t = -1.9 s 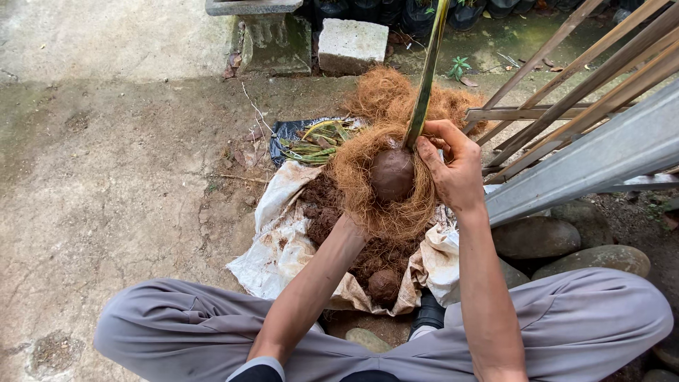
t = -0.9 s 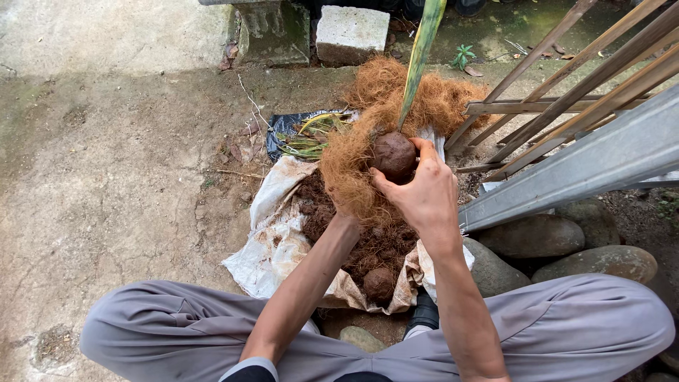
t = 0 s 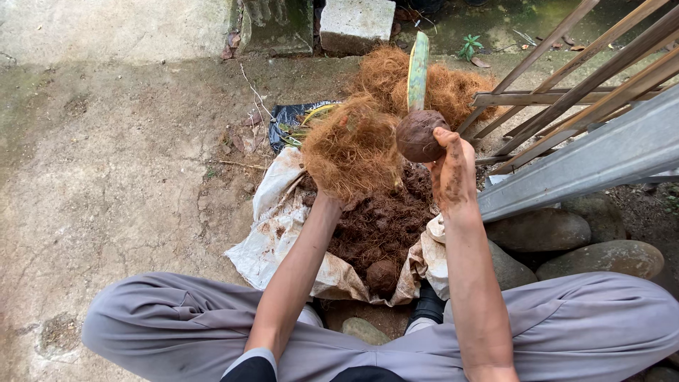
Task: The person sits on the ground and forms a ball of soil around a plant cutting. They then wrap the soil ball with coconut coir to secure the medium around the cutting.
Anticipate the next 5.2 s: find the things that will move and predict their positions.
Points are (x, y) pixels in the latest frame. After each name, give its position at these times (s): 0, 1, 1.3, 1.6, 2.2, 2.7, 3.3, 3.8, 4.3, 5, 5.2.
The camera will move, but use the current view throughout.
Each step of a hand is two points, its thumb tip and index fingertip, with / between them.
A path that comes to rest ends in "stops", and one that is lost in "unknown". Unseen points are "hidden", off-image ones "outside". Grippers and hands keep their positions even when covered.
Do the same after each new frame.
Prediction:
soil ball with plant cutting: (421, 136) (383, 192) hidden hidden hidden hidden hidden hidden hidden hidden hidden
bundle of coconut coir: (351, 149) (346, 140) (354, 143) (366, 157) (387, 142) (382, 151) (380, 149) (383, 158) (388, 163) (379, 170) (378, 168)
left hand: (309, 137)/(338, 120) (312, 134)/(342, 127) (316, 131)/(348, 123) (333, 126)/(364, 118) (309, 129)/(353, 124) (379, 136)/(370, 126) (373, 139)/(365, 126) (375, 137)/(365, 120) (384, 142)/(380, 121) (375, 132)/(374, 123) (374, 131)/(371, 123)
right hand: (446, 125)/(431, 132) (370, 197)/(399, 176) (409, 146)/(407, 132) (377, 159)/(396, 107) (407, 133)/(431, 112) (406, 129)/(411, 129) (397, 134)/(415, 120) (408, 125)/(404, 137) (414, 127)/(425, 125) (398, 134)/(403, 131) (404, 133)/(413, 115)

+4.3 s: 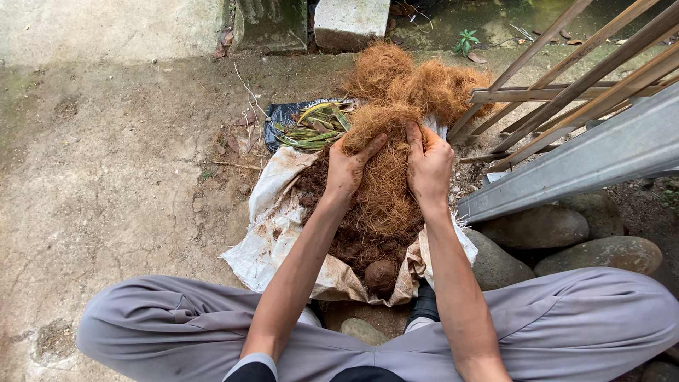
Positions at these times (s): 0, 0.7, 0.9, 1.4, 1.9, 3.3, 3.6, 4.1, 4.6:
bundle of coconut coir: (384, 162) (376, 170) (374, 168) (369, 172) (391, 140) (402, 138) (390, 141) (383, 149) (384, 149)
left hand: (380, 141)/(375, 120) (371, 131)/(369, 122) (370, 130)/(367, 122) (370, 131)/(366, 126) (399, 138)/(361, 124) (377, 131)/(336, 115) (370, 132)/(367, 131) (353, 128)/(355, 131) (380, 136)/(375, 126)
right hand: (410, 125)/(421, 123) (394, 133)/(399, 130) (400, 133)/(409, 113) (372, 153)/(385, 155) (420, 126)/(435, 120) (432, 121)/(453, 118) (412, 127)/(430, 119) (409, 128)/(425, 127) (414, 127)/(453, 98)

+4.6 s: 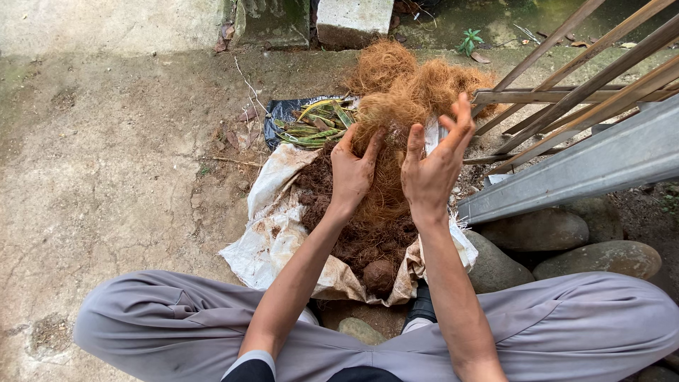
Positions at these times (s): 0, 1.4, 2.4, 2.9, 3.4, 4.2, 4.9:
bundle of coconut coir: (386, 149) (390, 180) (376, 139) (467, 115) (430, 117) (390, 155) (390, 162)
left hand: (382, 135)/(377, 125) (403, 153)/(394, 111) (361, 130)/(358, 118) (354, 144)/(346, 123) (395, 157)/(377, 131) (388, 144)/(381, 119) (393, 144)/(387, 115)
right hand: (418, 127)/(457, 99) (417, 126)/(421, 132) (397, 132)/(415, 125) (500, 133)/(487, 116) (465, 130)/(464, 126) (389, 162)/(410, 109) (411, 132)/(409, 130)

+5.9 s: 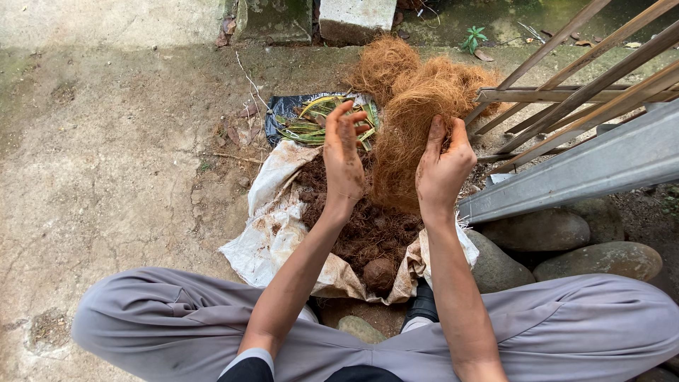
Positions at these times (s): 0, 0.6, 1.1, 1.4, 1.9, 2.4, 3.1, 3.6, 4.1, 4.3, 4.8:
bundle of coconut coir: (412, 143) (393, 151) (391, 152) (389, 153) (387, 148) (389, 179) (425, 137) (393, 146) (428, 132) (389, 146) (340, 144)
left hand: (353, 124)/(352, 101) (376, 134)/(372, 119) (369, 133)/(374, 126) (365, 128)/(370, 125) (385, 136)/(381, 113) (407, 153)/(403, 136) (405, 155)/(363, 121) (354, 135)/(369, 129) (335, 137)/(351, 130) (327, 133)/(367, 122) (289, 130)/(326, 104)
right hand: (432, 121)/(436, 118) (427, 126)/(410, 132) (402, 133)/(404, 124) (408, 123)/(411, 120) (433, 129)/(452, 97) (425, 121)/(414, 152) (492, 139)/(459, 139) (453, 136)/(431, 149) (491, 146)/(472, 134) (437, 159)/(424, 145) (440, 150)/(406, 129)

